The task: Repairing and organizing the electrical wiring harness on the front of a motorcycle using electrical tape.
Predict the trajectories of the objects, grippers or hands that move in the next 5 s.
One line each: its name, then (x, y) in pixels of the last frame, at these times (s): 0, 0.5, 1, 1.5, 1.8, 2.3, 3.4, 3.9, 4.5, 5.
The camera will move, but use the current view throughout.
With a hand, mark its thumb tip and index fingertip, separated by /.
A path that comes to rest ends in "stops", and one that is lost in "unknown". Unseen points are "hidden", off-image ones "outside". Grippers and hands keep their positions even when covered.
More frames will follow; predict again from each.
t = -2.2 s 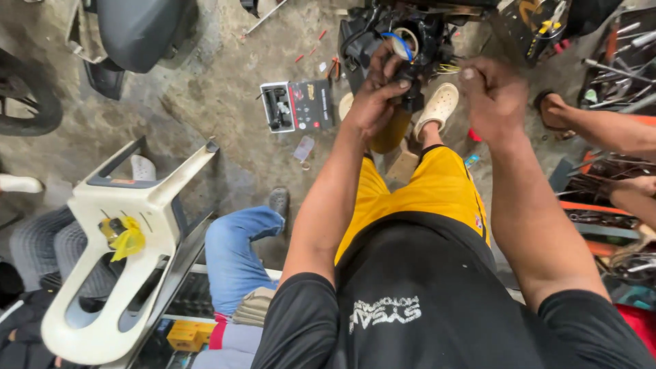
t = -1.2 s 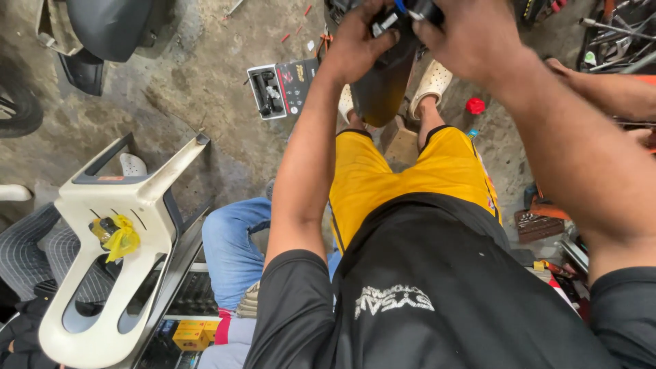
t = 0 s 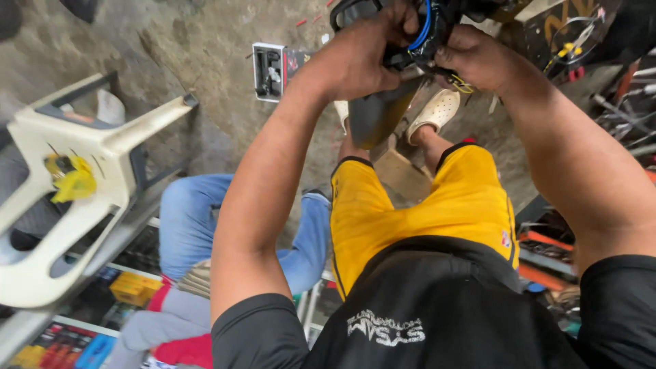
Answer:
roll of black electrical tape: hidden (422, 104) (429, 95) (464, 58) (456, 63) (448, 65) (442, 60) (442, 47) (432, 90) (393, 80)
wiring harness with blue wire and black relay: (422, 49) (425, 54) (418, 63) (421, 60) (417, 61) (412, 58) (404, 54) (398, 63) (425, 56) (420, 58)
left hand: (409, 78)/(411, 35) (415, 73)/(405, 52) (414, 74)/(419, 53) (418, 74)/(419, 54) (344, 54)/(392, 46) (407, 73)/(438, 93) (390, 57)/(420, 76) (376, 72)/(420, 85) (399, 69)/(418, 65) (429, 96)/(416, 86)
right hand: (433, 54)/(426, 52) (424, 101)/(428, 91) (418, 106)/(425, 103) (464, 80)/(511, 74) (461, 74)/(468, 78) (456, 68)/(478, 70) (456, 50)/(459, 70) (440, 55)/(467, 61) (441, 86)/(438, 82) (412, 107)/(402, 103)

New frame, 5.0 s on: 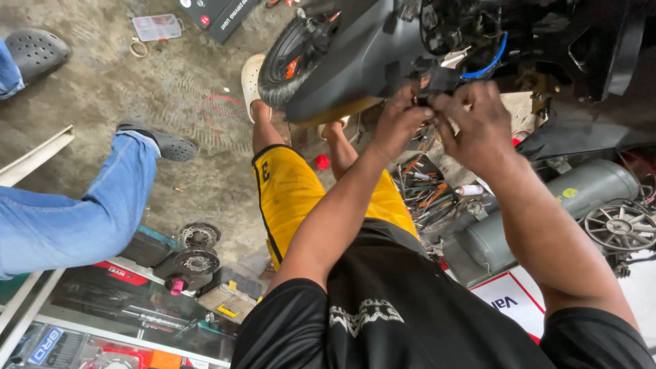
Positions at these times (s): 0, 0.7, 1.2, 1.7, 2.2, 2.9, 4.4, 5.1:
roll of black electrical tape: (442, 81) (459, 101) (474, 111) (456, 101) (449, 99) (439, 96) (476, 111) (455, 104)
wiring harness with blue wire and black relay: (451, 78) (462, 76) (455, 82) (442, 84) (444, 84) (447, 85) (467, 77) (443, 82)
left hand: (435, 111)/(428, 95) (442, 120)/(421, 111) (444, 97)/(459, 88) (437, 107)/(440, 112) (439, 114)/(425, 95) (419, 119)/(438, 96) (430, 46)/(461, 74) (436, 112)/(427, 109)
right hand: (437, 112)/(437, 104) (450, 109)/(471, 108) (476, 118)/(477, 124) (469, 102)/(459, 116) (457, 101)/(458, 61) (427, 126)/(446, 119) (491, 127)/(462, 121) (451, 99)/(448, 102)

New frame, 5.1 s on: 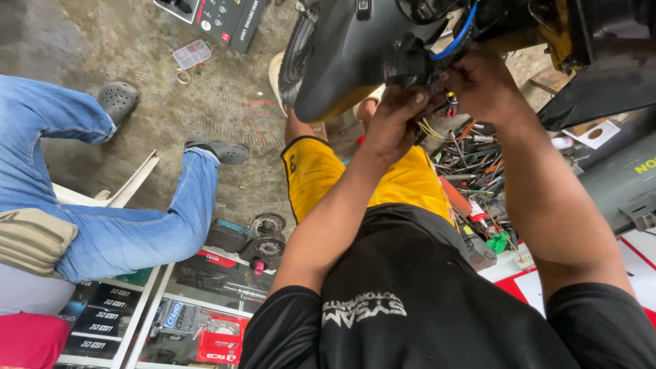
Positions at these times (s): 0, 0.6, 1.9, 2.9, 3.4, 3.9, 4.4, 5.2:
roll of black electrical tape: (438, 87) (420, 83) (453, 71) (426, 86) (449, 87) (462, 88) (451, 90) (482, 72)
wiring harness with blue wire and black relay: (430, 60) (434, 64) (436, 58) (432, 66) (443, 70) (453, 68) (448, 73) (447, 60)
left hand: (425, 97)/(416, 94) (415, 100)/(418, 72) (435, 79)/(434, 74) (423, 95)/(419, 91) (450, 103)/(442, 87) (430, 79)/(416, 73) (404, 68)/(414, 57) (443, 82)/(444, 32)
right hand: (447, 75)/(444, 79) (426, 123)/(420, 103) (444, 82)/(465, 98) (445, 79)/(445, 83) (438, 104)/(459, 68) (452, 94)/(471, 88) (435, 96)/(466, 87) (468, 83)/(482, 77)

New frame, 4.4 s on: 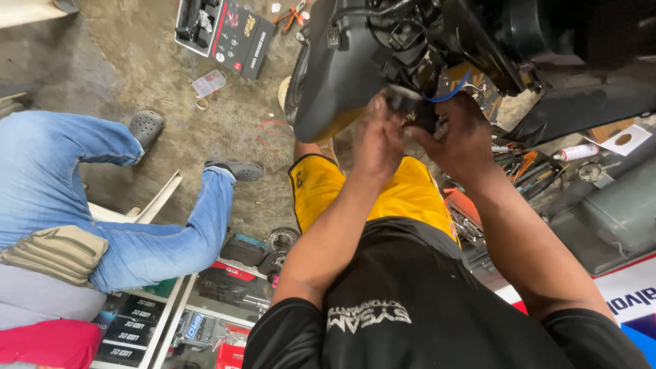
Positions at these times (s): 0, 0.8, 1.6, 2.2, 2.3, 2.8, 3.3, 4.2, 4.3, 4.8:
roll of black electrical tape: (423, 117) (445, 103) (414, 59) (409, 53) (416, 60) (420, 110) (427, 97) (399, 55) (391, 62) (384, 94)
wiring harness with blue wire and black relay: (422, 100) (416, 92) (396, 79) (410, 79) (416, 86) (427, 73) (432, 76) (381, 108) (381, 112) (405, 71)
left hand: (381, 98)/(391, 87) (415, 110)/(410, 68) (386, 96)/(396, 83) (388, 90)/(421, 46) (396, 89)/(416, 40) (413, 110)/(415, 108) (439, 68)/(418, 83) (400, 103)/(403, 99) (399, 98)/(401, 90) (409, 73)/(391, 67)
right hand: (409, 123)/(438, 114) (434, 112)/(446, 106) (417, 78)/(414, 77) (393, 105)/(418, 88) (408, 110)/(427, 85) (426, 97)/(429, 73) (442, 105)/(441, 99) (389, 50)/(416, 91) (405, 47)/(427, 85) (394, 113)/(410, 110)

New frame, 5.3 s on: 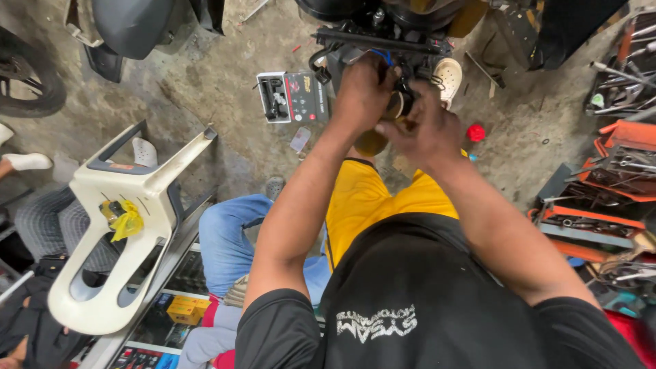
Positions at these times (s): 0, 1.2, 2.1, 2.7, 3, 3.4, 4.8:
roll of black electrical tape: (399, 105) (379, 74) (428, 88) (409, 57) (442, 69) stops
wiring harness with blue wire and black relay: (392, 68) (390, 81) (423, 86) (430, 75) (438, 83) (418, 94) (432, 81)
left hand: (397, 68)/(385, 75) (411, 100)/(383, 89) (413, 97)/(422, 68) (422, 68)/(405, 37) (424, 64)/(428, 47) (408, 86)/(417, 79) (423, 70)/(433, 62)
right hand: (381, 127)/(414, 86) (391, 75)/(378, 46) (426, 107)/(463, 110) (426, 56)/(417, 40) (461, 95)/(467, 51) (453, 82)/(449, 69) (437, 121)/(439, 114)

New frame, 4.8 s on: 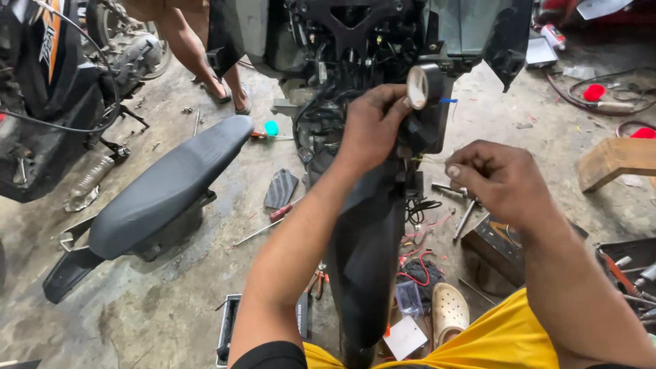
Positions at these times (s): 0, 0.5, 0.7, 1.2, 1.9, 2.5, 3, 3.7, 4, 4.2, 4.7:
roll of black electrical tape: (424, 86) (431, 111) (418, 80) (417, 81) (433, 102) (397, 74) (425, 114) (427, 68) (446, 70) (439, 118) (419, 98)
wiring harness with blue wire and black relay: (423, 116) (419, 113) (410, 108) (417, 111) (416, 112) (403, 102) (411, 113) (417, 111) (422, 120) stops
left hand: (409, 96)/(416, 87) (407, 103)/(412, 98) (401, 109)/(402, 103) (411, 102)/(413, 104) (406, 91)/(411, 92) (397, 96)/(401, 99) (405, 104)/(411, 102) (416, 102)/(415, 97) (424, 105)/(430, 99) (422, 101)/(428, 99) (416, 114)/(412, 122)
right hand: (448, 168)/(447, 162) (438, 118)/(437, 121) (423, 97)/(421, 94) (431, 102)/(437, 91) (435, 95)/(440, 110) (439, 114)/(446, 59) (433, 120)/(426, 129) (453, 137)/(447, 119) (445, 86)/(435, 84) (441, 136)/(441, 136) (428, 109)/(415, 78)

